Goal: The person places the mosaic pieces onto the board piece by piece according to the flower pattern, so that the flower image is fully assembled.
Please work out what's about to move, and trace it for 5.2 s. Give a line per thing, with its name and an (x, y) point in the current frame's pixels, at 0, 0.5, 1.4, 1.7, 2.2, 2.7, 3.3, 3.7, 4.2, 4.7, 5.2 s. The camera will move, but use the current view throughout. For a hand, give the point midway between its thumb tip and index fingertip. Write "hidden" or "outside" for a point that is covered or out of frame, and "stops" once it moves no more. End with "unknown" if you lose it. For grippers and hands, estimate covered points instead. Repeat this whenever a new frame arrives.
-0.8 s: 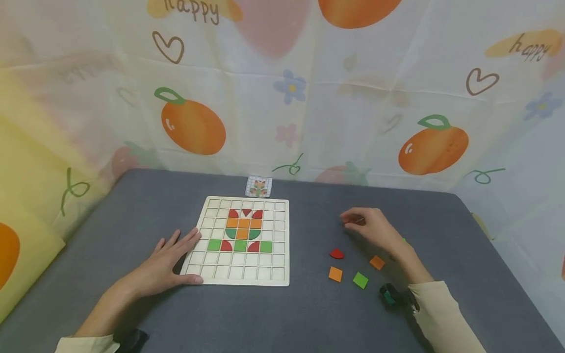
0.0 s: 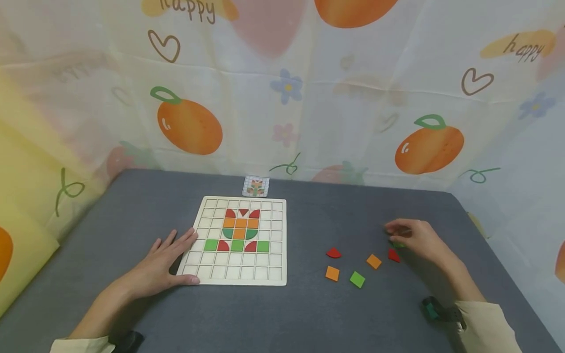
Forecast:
green square mosaic tile: (398, 244) (397, 241) (389, 239) (379, 236) (354, 230) (325, 233) (304, 236) (293, 240) (286, 239) (259, 249) (238, 257)
right hand: (380, 233) (388, 240) (381, 232) (371, 229) (347, 224) (318, 226) (296, 231) (285, 234) (275, 232) (248, 242) (227, 249)

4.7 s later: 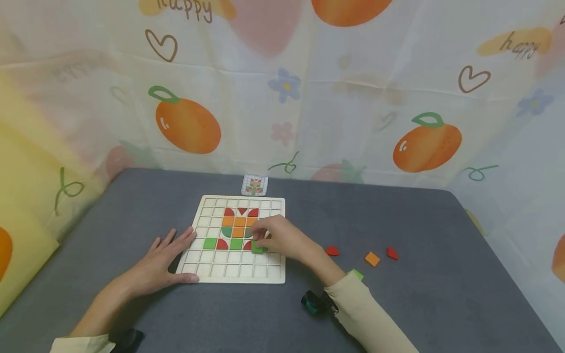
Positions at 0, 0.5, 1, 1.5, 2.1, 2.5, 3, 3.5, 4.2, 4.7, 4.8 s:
green square mosaic tile: (257, 247) (237, 255) stops
right hand: (247, 241) (226, 247) (223, 250) (225, 250) (245, 246) (279, 236) (327, 237) (356, 246) (362, 254) (357, 250) (354, 247)

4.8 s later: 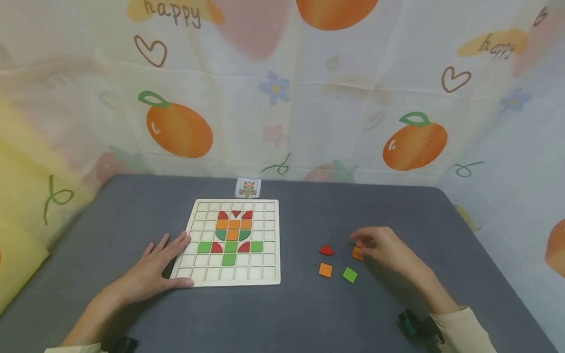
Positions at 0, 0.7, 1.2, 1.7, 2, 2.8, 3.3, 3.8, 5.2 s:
orange square mosaic tile: (358, 253) (329, 246) (293, 249) (270, 253) (257, 255) (242, 259) stops
right hand: (347, 245) (319, 241) (283, 242) (259, 246) (246, 248) (231, 253) (231, 255) (243, 252) (314, 267)

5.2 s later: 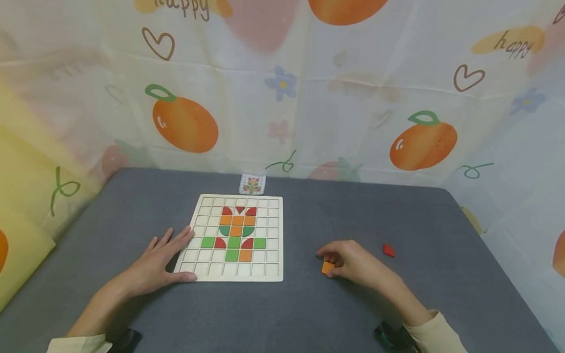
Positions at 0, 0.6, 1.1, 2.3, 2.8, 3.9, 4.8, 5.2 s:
orange square mosaic tile: (328, 268) (324, 267) (310, 257) (258, 249) (231, 252) (218, 256) stops
right hand: (317, 266) (313, 259) (299, 249) (245, 243) (219, 245) (208, 249) (242, 240) (278, 236)

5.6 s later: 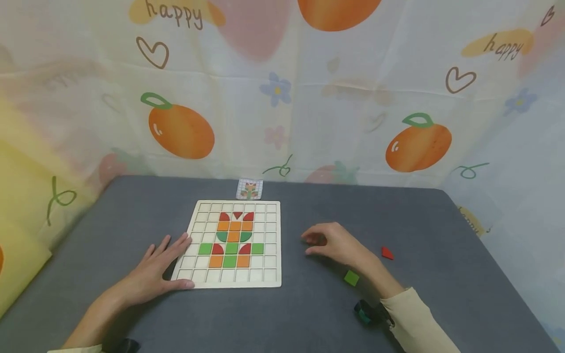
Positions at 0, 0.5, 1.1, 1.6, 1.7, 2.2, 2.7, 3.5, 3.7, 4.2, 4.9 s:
red quarter-circle mosaic tile: (327, 252) (328, 252) (324, 253) (318, 251) (318, 251) (301, 249) (280, 251) (256, 259) stops
right hand: (298, 246) (319, 251) (316, 251) (311, 248) (310, 247) (293, 245) (271, 247) (246, 254) (246, 254) (245, 254) (271, 250)

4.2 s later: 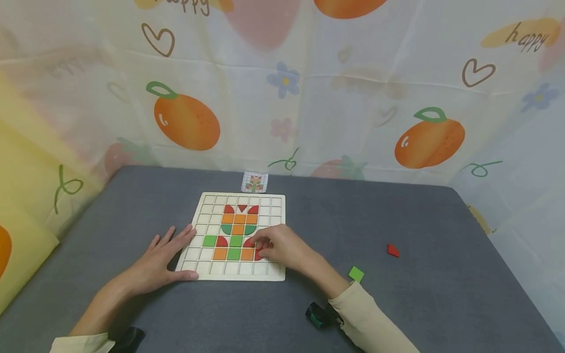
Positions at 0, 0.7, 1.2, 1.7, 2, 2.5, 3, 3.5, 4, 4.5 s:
red quarter-circle mosaic tile: (393, 250) (393, 250) (393, 250) (394, 249) (394, 249) (389, 248) (370, 237) (345, 230) (313, 232) (285, 234)
right hand: (250, 248) (275, 245) (329, 236) (374, 240) (382, 242) (377, 243) (362, 232) (335, 228) (304, 227) (277, 229)

